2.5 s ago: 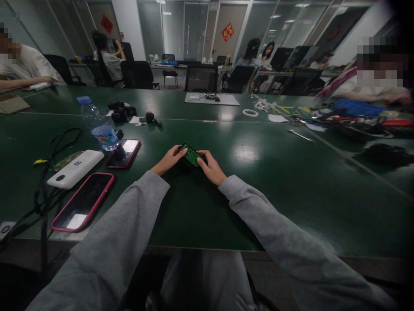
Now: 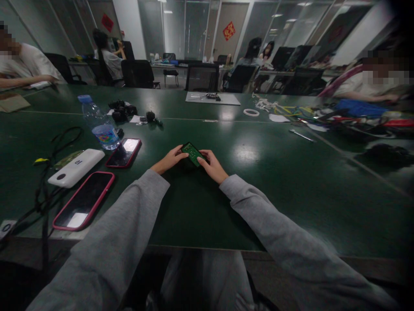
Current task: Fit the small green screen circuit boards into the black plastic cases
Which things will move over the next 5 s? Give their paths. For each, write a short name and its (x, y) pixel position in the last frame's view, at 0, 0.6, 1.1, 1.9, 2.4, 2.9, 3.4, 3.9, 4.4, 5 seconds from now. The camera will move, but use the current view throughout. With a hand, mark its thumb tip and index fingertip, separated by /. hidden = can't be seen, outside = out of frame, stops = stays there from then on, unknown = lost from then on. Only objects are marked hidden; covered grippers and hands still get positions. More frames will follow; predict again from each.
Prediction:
black plastic case: (194, 155) (195, 155) (195, 155) (194, 155) (195, 155) (195, 155) (197, 155) (197, 155) (194, 155) (212, 139)
left hand: (189, 154)/(190, 148) (189, 154)/(191, 146) (189, 154)/(190, 147) (189, 154)/(190, 147) (189, 154)/(190, 147) (189, 154)/(190, 147) (185, 154)/(187, 144) (180, 147)/(181, 141) (179, 147)/(181, 142) (183, 147)/(183, 144)
right hand: (198, 158)/(199, 152) (198, 159)/(199, 152) (197, 159)/(199, 152) (197, 159)/(198, 150) (198, 159)/(198, 150) (198, 159)/(199, 149) (199, 163)/(199, 150) (202, 164)/(197, 148) (194, 165)/(198, 147) (212, 149)/(222, 135)

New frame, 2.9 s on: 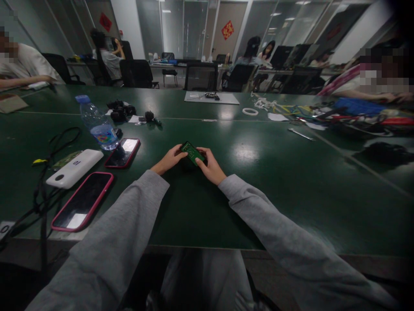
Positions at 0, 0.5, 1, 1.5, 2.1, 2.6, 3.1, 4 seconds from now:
black plastic case: (193, 155) (196, 155) (196, 154) (193, 154) (211, 139) (206, 149) (205, 150) (203, 151)
left hand: (188, 154)/(189, 147) (184, 153)/(186, 143) (179, 147)/(180, 140) (178, 147)/(180, 141) (182, 147)/(182, 144) (188, 154)/(185, 146) stops
right hand: (197, 159)/(198, 149) (198, 163)/(198, 149) (202, 163)/(196, 148) (193, 165)/(197, 146) (211, 149)/(220, 134) (207, 155)/(212, 144) (206, 155)/(210, 146) (202, 155)/(209, 147)

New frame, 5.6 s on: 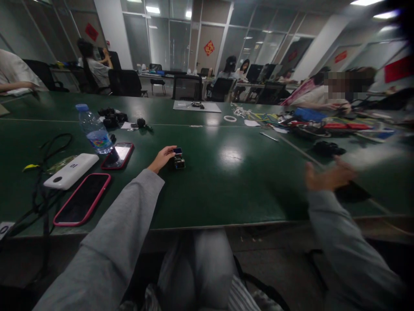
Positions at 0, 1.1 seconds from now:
small green screen circuit board: (179, 159) (188, 158)
right hand: (287, 159)/(313, 155) (191, 158)/(193, 153)

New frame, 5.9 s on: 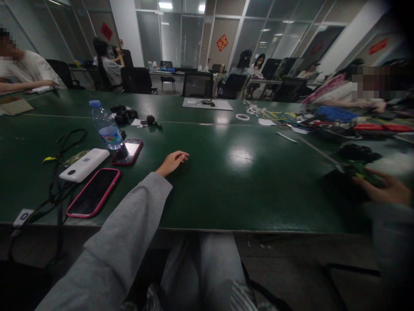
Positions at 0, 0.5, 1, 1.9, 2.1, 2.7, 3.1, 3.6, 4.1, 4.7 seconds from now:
black plastic case: (346, 187) hidden hidden (194, 161) (195, 160) (194, 160) (193, 162) stops
left hand: (185, 155)/(188, 155) (185, 156)/(189, 155) (185, 155)/(188, 155) (185, 149)/(188, 151) (185, 149)/(187, 151) (188, 162)/(189, 155) (188, 166)/(190, 156) (188, 167)/(191, 157) stops

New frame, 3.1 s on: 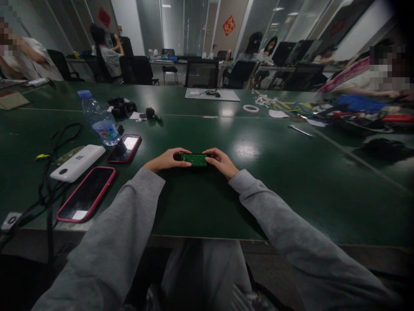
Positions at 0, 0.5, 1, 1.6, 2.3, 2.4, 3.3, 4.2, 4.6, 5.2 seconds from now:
left hand: (188, 165)/(192, 154) (188, 166)/(192, 154) (190, 168)/(193, 155) (191, 168)/(194, 155) (194, 169)/(196, 155) (194, 170)/(196, 155) (197, 170)/(197, 155) (195, 167)/(196, 154) (192, 161)/(192, 151) (189, 155)/(187, 147)

